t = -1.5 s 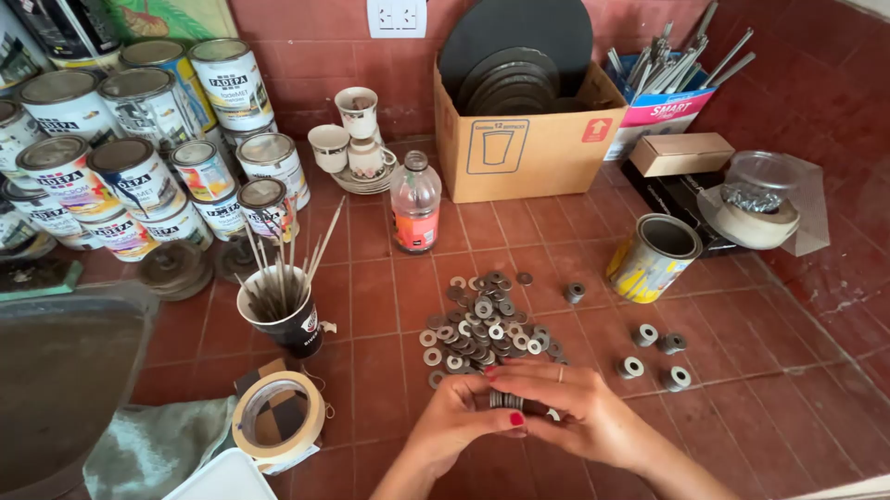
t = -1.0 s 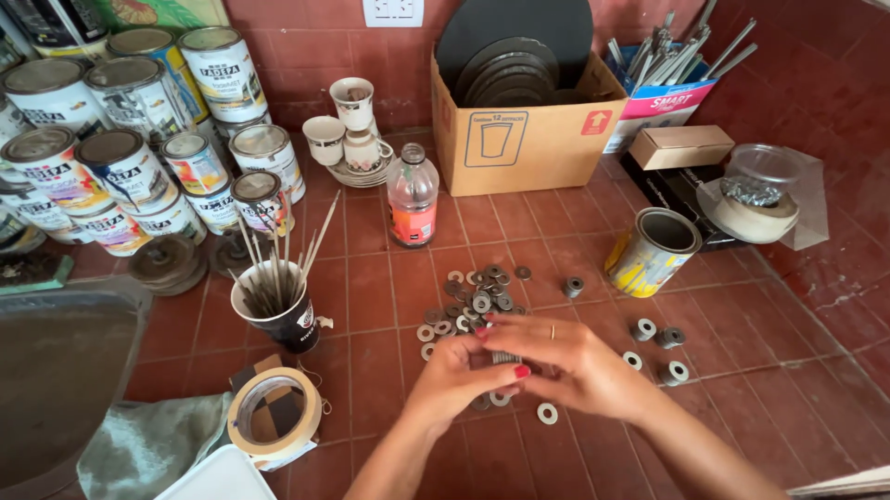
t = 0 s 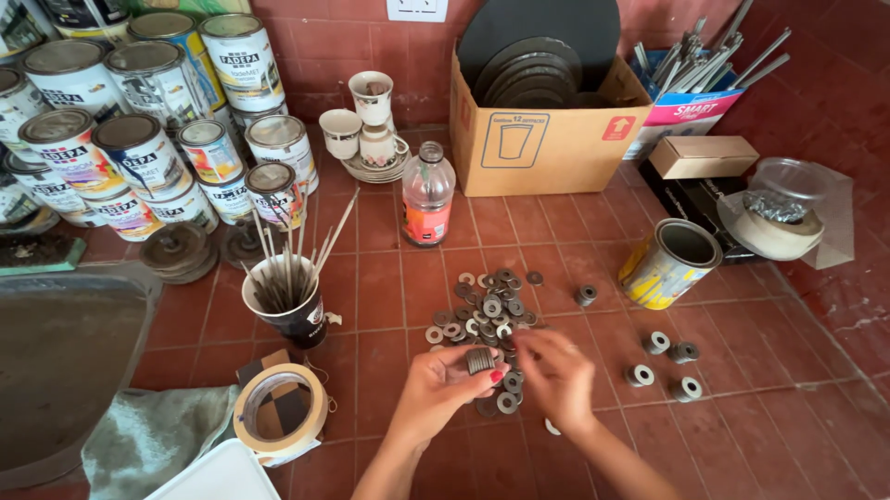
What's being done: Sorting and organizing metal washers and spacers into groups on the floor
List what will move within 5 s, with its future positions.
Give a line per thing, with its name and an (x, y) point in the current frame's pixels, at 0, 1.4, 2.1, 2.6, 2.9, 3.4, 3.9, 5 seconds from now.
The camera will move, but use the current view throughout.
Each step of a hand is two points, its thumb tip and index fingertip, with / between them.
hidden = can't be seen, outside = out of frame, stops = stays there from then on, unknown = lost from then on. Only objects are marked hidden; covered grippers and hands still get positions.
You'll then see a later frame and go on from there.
stack of dark metal washers: (480, 361) (612, 324) (612, 302) stops
stack of mixed metal washers: (640, 376) (640, 376) (640, 376) (646, 374) (643, 373) (612, 370) (545, 395) (561, 419)
left hand: (498, 376)/(499, 354) (526, 428)/(543, 420) (510, 426)/(526, 418) (500, 433)/(514, 425) (497, 430)/(514, 424) (540, 428)/(554, 409) (492, 356)/(554, 358) (576, 432)/(575, 432)
right hand: (519, 347)/(514, 341) (613, 344)/(589, 326) (610, 315)/(606, 299) (635, 396)/(617, 366) (635, 392)/(626, 381) (599, 405)/(602, 384) (543, 420)/(519, 399) (547, 447)/(554, 375)

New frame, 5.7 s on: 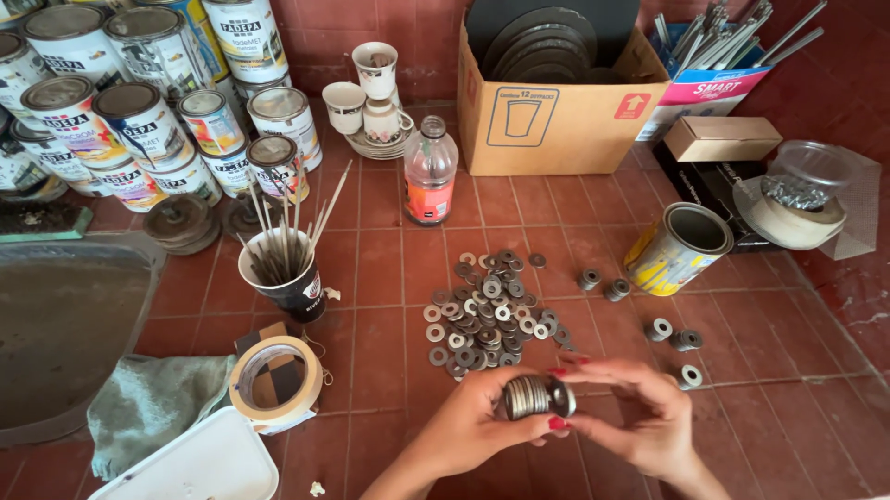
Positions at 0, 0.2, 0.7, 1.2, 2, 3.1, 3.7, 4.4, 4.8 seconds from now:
stack of mixed metal washers: (533, 396) (514, 390) (516, 392) (516, 392) (521, 395) (526, 395) (531, 411) (547, 422) (641, 418)
left hand: (554, 422)/(561, 394) (541, 414)/(548, 387) (542, 413)/(546, 387) (530, 414)/(520, 389) (540, 420)/(534, 396) (550, 417)/(554, 392) (558, 442)/(562, 409) (563, 470)/(578, 422) (561, 462)/(581, 398)
right hand: (567, 431)/(583, 367) (578, 404)/(575, 366) (569, 382)/(562, 363) (525, 410)/(510, 369) (527, 417)/(516, 367) (562, 413)/(556, 388) (538, 440)/(526, 388) (543, 452)/(543, 403) (616, 454)/(629, 391)

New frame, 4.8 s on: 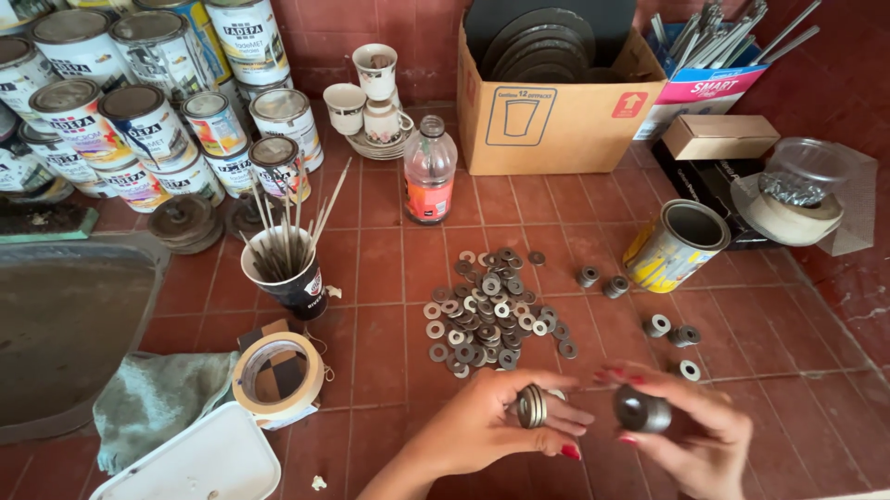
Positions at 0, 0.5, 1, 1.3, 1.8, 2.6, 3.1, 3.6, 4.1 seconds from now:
stack of mixed metal washers: (641, 410) (675, 403) (646, 391) (560, 406) (521, 400) (455, 366) (480, 379) (437, 352) (437, 357)
small bunch of bright silver washers: (531, 407) (563, 403) (569, 406) (558, 411) stops
left hand: (561, 450)/(581, 389) (568, 420)/(541, 397) (583, 436)/(548, 393) (550, 431)/(565, 399) (533, 425)/(531, 399) (475, 387)/(464, 349) (487, 399)/(493, 361) (455, 371)/(450, 338) (457, 374)/(448, 346)
right hand: (616, 443)/(629, 381) (653, 430)/(676, 379) (626, 415)/(637, 372) (555, 423)/(552, 384) (532, 422)/(513, 366) (500, 346)/(500, 336) (499, 405)/(492, 363) (496, 331)/(490, 309) (471, 363)/(466, 353)

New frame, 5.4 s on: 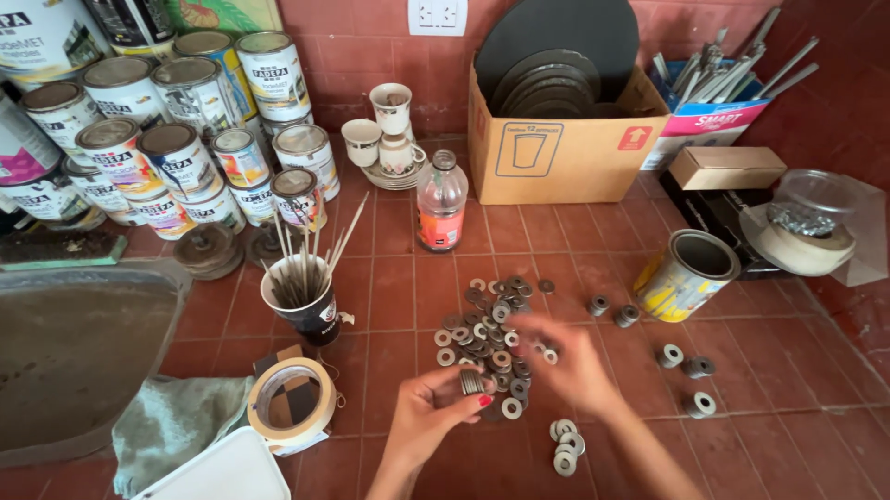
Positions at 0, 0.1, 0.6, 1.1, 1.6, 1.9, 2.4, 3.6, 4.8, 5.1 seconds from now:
stack of mixed metal washers: (471, 382) (470, 378) (463, 350) (474, 327) (485, 329) (479, 350) (477, 335) (469, 331) (476, 332) (480, 331)
left hand: (487, 399)/(484, 370) (486, 397)/(481, 367) (477, 370)/(473, 337) (484, 339)/(490, 321) (493, 342)/(498, 321) (486, 361)/(495, 350) (489, 350)/(490, 331) (481, 345)/(481, 324) (486, 342)/(489, 325) (491, 341)/(496, 333)
right hand: (523, 346)/(508, 322) (534, 314)/(531, 300) (517, 314)/(520, 307) (495, 345)/(504, 297) (486, 348)/(472, 312) (478, 368)/(468, 335) (548, 287)/(540, 284) (514, 291)/(511, 275) (503, 345)/(490, 306) (570, 315)/(556, 296)

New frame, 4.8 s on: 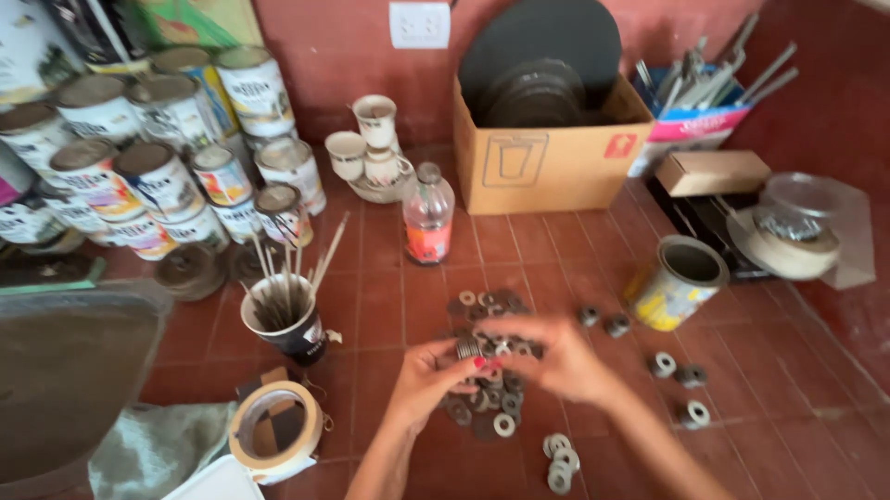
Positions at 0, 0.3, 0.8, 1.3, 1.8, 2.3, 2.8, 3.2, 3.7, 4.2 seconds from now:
stack of mixed metal washers: (469, 350) (472, 350) (476, 356) (482, 360) (483, 365) (481, 381) (517, 426) (541, 429) (610, 365) (604, 360)
left hand: (479, 361)/(482, 342) (484, 360)/(489, 350) (487, 368)/(492, 355) (493, 378)/(492, 349) (498, 386)/(493, 354) (491, 396)/(502, 378) (502, 418)/(518, 414) (522, 422)/(540, 422) (524, 456)/(528, 436) (515, 480)/(520, 454)
right hand: (496, 365)/(481, 326) (564, 330)/(549, 310) (554, 377)/(548, 358) (555, 359)/(551, 340) (526, 357)/(520, 346) (490, 413)/(495, 394) (513, 444)/(487, 418) (533, 445)/(522, 435) (614, 378)/(604, 367) (608, 372)/(597, 362)

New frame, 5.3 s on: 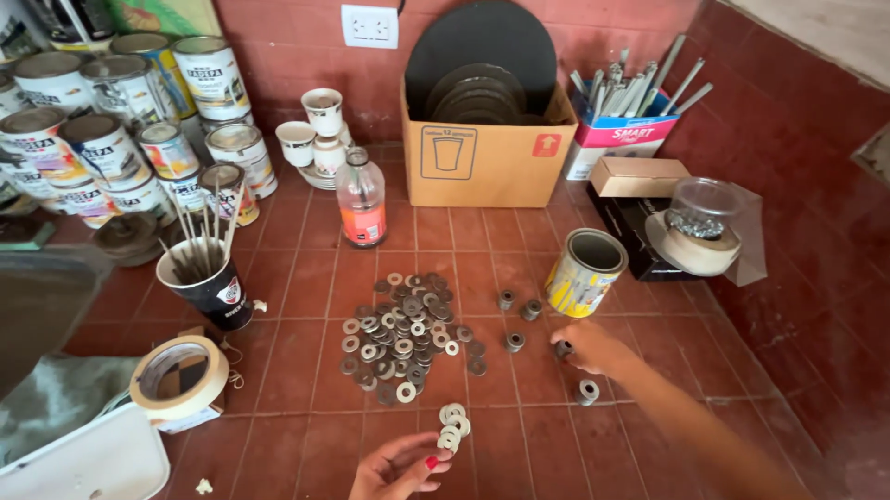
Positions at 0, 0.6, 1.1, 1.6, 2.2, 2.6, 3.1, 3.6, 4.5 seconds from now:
stack of silver metal washers: (563, 346) (563, 344) (425, 373) (383, 361) (391, 364) (397, 373) (392, 377) (391, 375) (373, 383)
left hand: (432, 460)/(435, 435) (411, 448)/(421, 427) (400, 342)/(456, 343) (353, 324)/(413, 342) (386, 351)/(412, 347) (397, 392)/(418, 363) (403, 398)/(410, 370) (402, 397)/(409, 361) (385, 405)/(384, 353)
right hand: (569, 358)/(552, 345) (563, 366)/(558, 341) (436, 400)/(415, 383) (368, 380)/(361, 355) (388, 386)/(382, 341) (398, 391)/(421, 308) (387, 396)/(406, 321) (392, 399)/(405, 329) (395, 409)/(396, 360)

